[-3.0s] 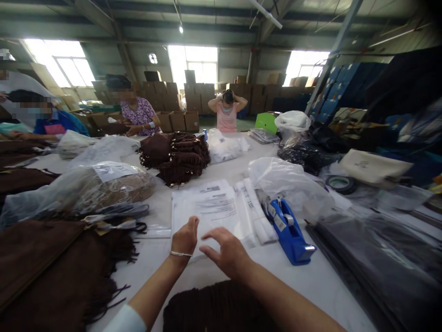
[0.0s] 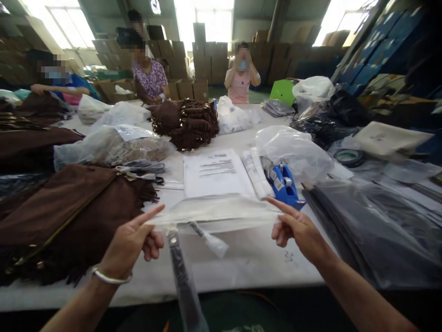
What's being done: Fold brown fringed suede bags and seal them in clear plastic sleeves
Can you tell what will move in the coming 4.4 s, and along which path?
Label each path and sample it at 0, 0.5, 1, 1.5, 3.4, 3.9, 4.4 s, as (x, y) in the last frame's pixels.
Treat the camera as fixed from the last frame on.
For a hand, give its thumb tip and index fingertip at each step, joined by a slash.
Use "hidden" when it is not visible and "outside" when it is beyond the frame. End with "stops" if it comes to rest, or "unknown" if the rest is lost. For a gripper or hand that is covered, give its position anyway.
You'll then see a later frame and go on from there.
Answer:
brown fringed suede bag: (215, 208) (213, 223) (213, 224) (214, 225) (199, 221) (199, 221) (209, 230)
clear plastic sleeve with printed text: (215, 212) (216, 236) (215, 239) (215, 235) (201, 219) (201, 219) (216, 242)
left hand: (159, 221)/(161, 207) (172, 265)/(170, 244) (189, 297)/(190, 313) (212, 263)/(210, 286) unknown
right hand: (280, 213)/(272, 198) (197, 283)/(196, 255) (237, 286)/(231, 258) (250, 266)/(246, 265) unknown

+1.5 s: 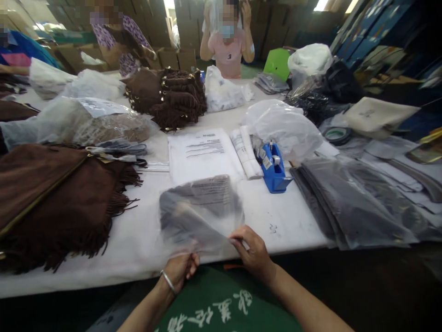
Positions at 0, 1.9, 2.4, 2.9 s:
brown fringed suede bag: (200, 207) (185, 204) (185, 204) (196, 212)
clear plastic sleeve with printed text: (202, 216) (187, 202) (187, 202) (203, 222)

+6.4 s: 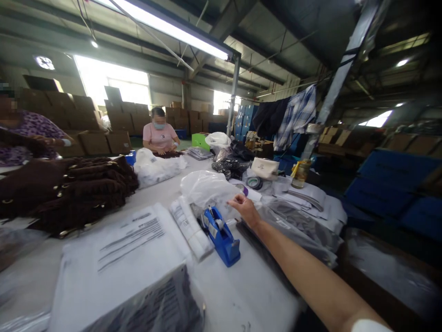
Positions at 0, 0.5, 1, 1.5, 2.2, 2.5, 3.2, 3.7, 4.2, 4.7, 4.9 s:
clear plastic sleeve with printed text: (148, 312) outside outside outside outside outside outside outside outside outside outside

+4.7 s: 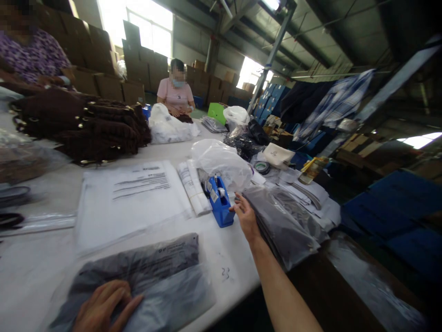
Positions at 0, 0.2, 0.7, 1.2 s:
clear plastic sleeve with printed text: (139, 296) (140, 297) (128, 303) (134, 302)
right hand: (237, 206)/(238, 197) (241, 221)/(246, 209) (166, 295)/(147, 267) (175, 265)/(170, 243)

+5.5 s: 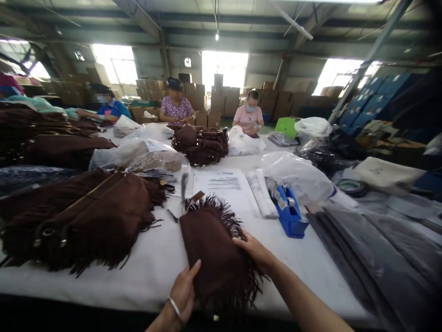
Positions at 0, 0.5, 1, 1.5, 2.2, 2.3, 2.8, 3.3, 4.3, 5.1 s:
brown fringed suede bag: (215, 254) (220, 245) (222, 242) (225, 245) (225, 245) (225, 248) (226, 246) (226, 243) (227, 245) (224, 242)
left hand: (201, 254)/(206, 250) (257, 290)/(258, 295) (180, 280)/(178, 276) (176, 252)/(175, 257) (160, 228)/(158, 238) (170, 218)/(166, 227) (157, 252)/(154, 255) (183, 267)/(185, 260) (195, 272)/(189, 290) (185, 231)/(187, 222)
right hand: (236, 238)/(233, 227) (236, 221)/(233, 205) (233, 274)/(221, 265) (202, 275)/(195, 260) (206, 272)/(203, 270) (205, 272)/(203, 271) (205, 273)/(202, 271) (193, 272)/(190, 268) (206, 282)/(196, 264) (207, 276)/(198, 262)

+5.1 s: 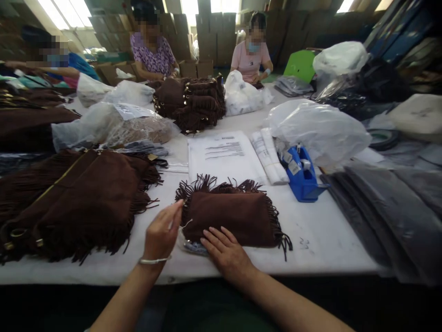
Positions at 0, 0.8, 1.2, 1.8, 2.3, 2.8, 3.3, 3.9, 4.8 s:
brown fringed suede bag: (228, 217) (232, 213) (235, 213) (232, 209) (237, 211) (234, 222) (227, 224) stops
left hand: (181, 213)/(182, 202) (243, 243)/(248, 222) (238, 251)/(250, 231) (241, 254)/(249, 229) (239, 237)/(253, 222) (239, 256)/(254, 246) (202, 252)/(205, 242) (163, 248)/(172, 240) (175, 233)/(189, 227)
right hand: (212, 254)/(201, 241) (277, 264)/(269, 252) (289, 258)/(281, 246) (270, 228)/(265, 235) (271, 237)/(259, 229) (279, 218)/(266, 214) (249, 248)/(243, 225) (218, 277)/(208, 242) (235, 246)/(214, 231)

